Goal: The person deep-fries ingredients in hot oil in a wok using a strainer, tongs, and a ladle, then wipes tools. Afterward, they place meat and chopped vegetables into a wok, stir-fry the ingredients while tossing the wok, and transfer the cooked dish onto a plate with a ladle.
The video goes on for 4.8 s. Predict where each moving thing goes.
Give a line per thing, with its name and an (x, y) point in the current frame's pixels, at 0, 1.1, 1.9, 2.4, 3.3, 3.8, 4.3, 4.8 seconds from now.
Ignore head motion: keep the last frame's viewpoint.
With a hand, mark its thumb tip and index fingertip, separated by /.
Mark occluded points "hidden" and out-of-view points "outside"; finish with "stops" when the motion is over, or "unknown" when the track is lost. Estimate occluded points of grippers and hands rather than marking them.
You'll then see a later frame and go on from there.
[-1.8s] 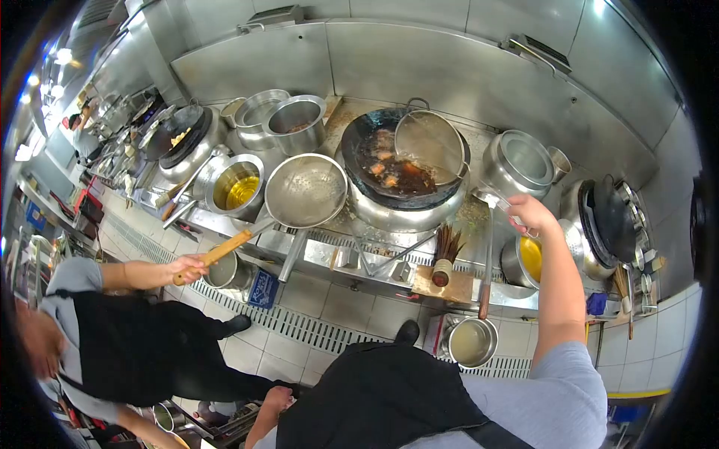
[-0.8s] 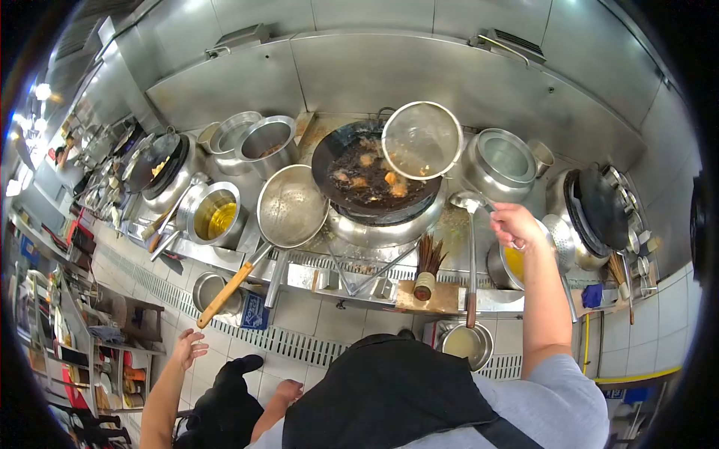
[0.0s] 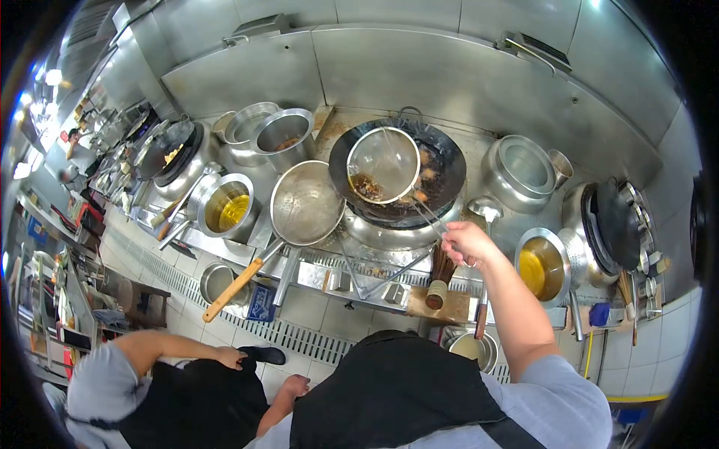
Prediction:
fine mesh strainer with metal handle: (386, 168) (495, 153) (481, 166) (477, 110) (389, 174) (396, 161) (436, 149) (396, 173)
steel ladle with wooden grip: (485, 278) (488, 263) (461, 282) (457, 287) stops
golden fried meat pieces: (426, 171) (426, 171) (426, 171) (426, 171) (359, 185) (373, 201) (386, 191) (371, 185)
left hand: (310, 379)/(308, 385) (474, 332)/(471, 342) (410, 333)/(409, 334) (299, 414)/(295, 412) (292, 400)/(288, 402) (298, 388)/(294, 379) (293, 397)/(291, 399) (297, 398)/(292, 398)
right hand: (445, 238)/(443, 239) (512, 228)/(507, 228) (511, 235)/(510, 232) (507, 195)/(503, 181) (448, 249)/(450, 253) (473, 248)/(471, 254) (486, 210)/(486, 217) (459, 242)/(461, 244)

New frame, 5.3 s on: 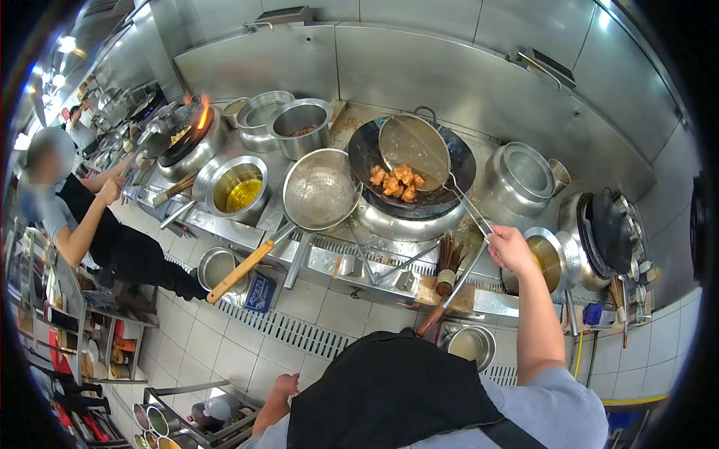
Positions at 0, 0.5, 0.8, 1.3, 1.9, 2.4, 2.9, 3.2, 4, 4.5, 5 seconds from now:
fine mesh strainer with metal handle: (417, 155) (463, 138) (488, 172) (417, 158) (416, 164) stops
pale wiping cloth: hidden hidden hidden hidden hidden hidden hidden hidden outside outside (459, 365)
left hand: (298, 387)/(294, 379) (291, 379)/(290, 386) (286, 382)/(283, 388) (290, 371)/(286, 377) (407, 309)/(436, 322) (472, 364)/(472, 370) outside outside (492, 423)/(493, 412) outside (420, 337)/(413, 336)
right hand: (490, 236)/(485, 241) (520, 232)/(517, 231) (515, 229)/(514, 230) (454, 225)/(456, 219) (396, 349)/(407, 319) (480, 429)/(484, 420) outside outside outside outside (467, 355)/(466, 350)

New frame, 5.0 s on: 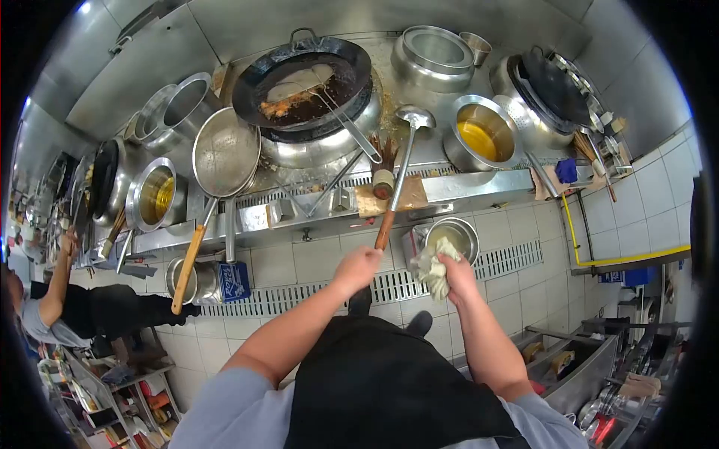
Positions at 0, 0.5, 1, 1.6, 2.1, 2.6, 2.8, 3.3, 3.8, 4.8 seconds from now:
steel ladle with wooden grip: (400, 177) (409, 170) (415, 179) (408, 168) (414, 169) (417, 172) (422, 169) (435, 166) (432, 180) (340, 145)
pale wiping cloth: (436, 267) (399, 237) (400, 259) (406, 244) (387, 221) (437, 185) (431, 187) (415, 217) (424, 215) (550, 430)
left hand: (379, 253)/(373, 255) (389, 246)/(390, 261) (412, 213)/(407, 231) (394, 229)/(403, 237) (393, 254)/(389, 256) (385, 243)/(380, 238) (388, 238)/(385, 233) (393, 219)/(395, 244) (399, 227)/(402, 248) (378, 259)/(371, 264)
right hand: (439, 254)/(436, 249) (400, 227)/(414, 226) (395, 249)/(397, 235) (407, 232)/(401, 225) (381, 215)/(384, 212) (425, 201)/(436, 186) (424, 202)/(426, 184) (400, 218)/(400, 212) (408, 219)/(413, 227) (511, 335)/(515, 321)

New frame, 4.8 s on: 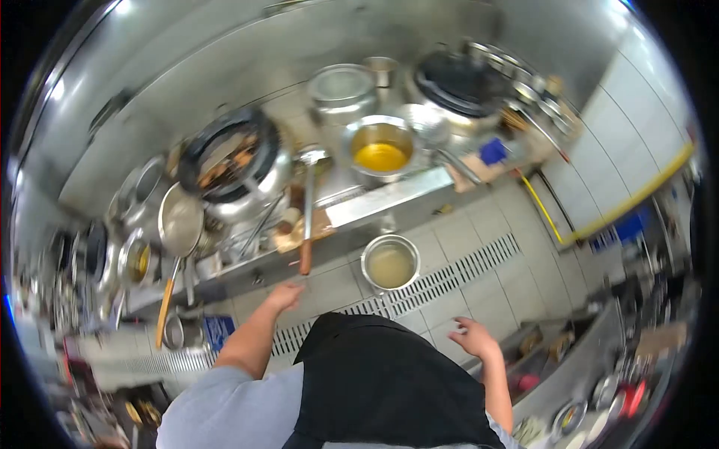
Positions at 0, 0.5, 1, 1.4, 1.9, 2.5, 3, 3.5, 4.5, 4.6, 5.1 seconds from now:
fine mesh strainer with metal handle: (224, 154) (224, 154) (231, 113) (213, 159) (201, 160) (215, 143) (201, 166) (187, 163) (188, 156) (187, 155) (184, 148)
golden fried meat pieces: (227, 168) (227, 168) (227, 168) (212, 170) (204, 171) (224, 155) (215, 173) (200, 167) (212, 158) (212, 156) (221, 150)
left hand: (302, 285)/(300, 291) (260, 300)/(271, 316) (250, 340)/(249, 346) (243, 349)/(245, 361) (249, 353)/(249, 358) (255, 341)/(254, 343) (259, 313)/(263, 321) (255, 338)/(257, 343) (243, 346)/(245, 354) (241, 338)/(244, 346) (250, 344)/(248, 351)
right hand: (450, 334)/(457, 319) (245, 203)/(235, 178) (272, 118)/(276, 116) (242, 178)/(244, 176) (248, 182)/(248, 183) (264, 156)/(265, 157) (254, 165)/(254, 168) (222, 186)/(223, 187) (232, 178)/(240, 175) (229, 177)/(237, 174) (240, 187)/(242, 187)

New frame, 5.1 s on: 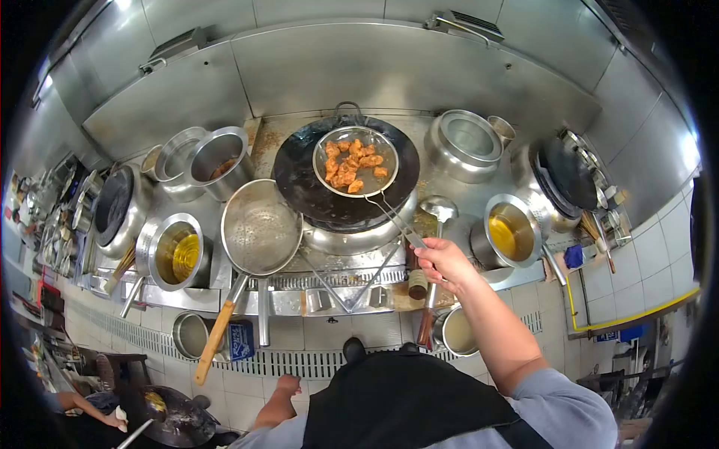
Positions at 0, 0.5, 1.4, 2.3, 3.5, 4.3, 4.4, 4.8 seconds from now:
fine mesh strainer with metal handle: (359, 166) (413, 148) (607, 164) (220, 145) (208, 151) stops
long metal tongs: (372, 281) (372, 281) (372, 281) (372, 281) (407, 293) (341, 359) (363, 372) (371, 275)
small steel bowl of battered meat: hidden hidden hidden hidden outside outside outside (363, 403)
golden fried meat pieces: (351, 164) (410, 141) (566, 182) stops
left hand: (301, 381)/(296, 387) (336, 381)/(332, 385) (372, 410)/(368, 411) (355, 444)/(351, 444) (444, 374)/(456, 376) outside outside (320, 392)/(317, 387)
right hand: (418, 252)/(417, 251) (495, 231)/(498, 235) (607, 213)/(606, 211) (247, 182)/(247, 187) (416, 340)/(402, 346) (451, 388)/(435, 381) (470, 393)/(453, 392) (469, 287)/(473, 271)

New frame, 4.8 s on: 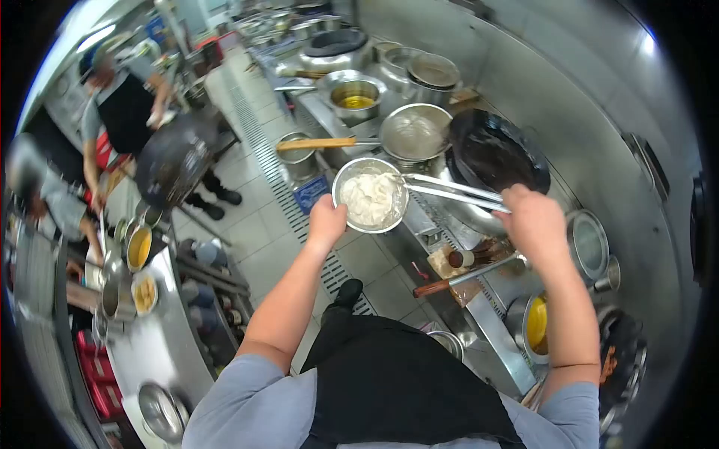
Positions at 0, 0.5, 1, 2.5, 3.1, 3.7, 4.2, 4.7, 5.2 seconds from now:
long metal tongs: (452, 191) (524, 150) (480, 167) (464, 156) (516, 147) (511, 147) (444, 149) (475, 143) (517, 133)
small steel bowl of battered meat: (370, 195) (416, 118) (385, 87) (407, 102) (412, 102) (396, 77) (366, 81) (398, 87) (413, 109)
white battered meat piece: hidden hidden hidden hidden (464, 105) (471, 113) (477, 119) (477, 119) hidden
left hand: (341, 205)/(343, 205) (394, 139)/(397, 140) (367, 115)/(371, 117) (397, 127)/(403, 129) (401, 122)/(405, 124) (391, 106)/(391, 111) (361, 110)/(361, 114) (387, 109)/(385, 112) (398, 121)/(397, 124)
right hand: (501, 215)/(512, 207) (537, 156)/(548, 162) (498, 152)/(506, 151) (479, 140)/(490, 133) (529, 142)/(541, 145) (530, 130)/(540, 108) (454, 129)/(463, 121) (485, 130)/(497, 125) (532, 131)/(540, 132)

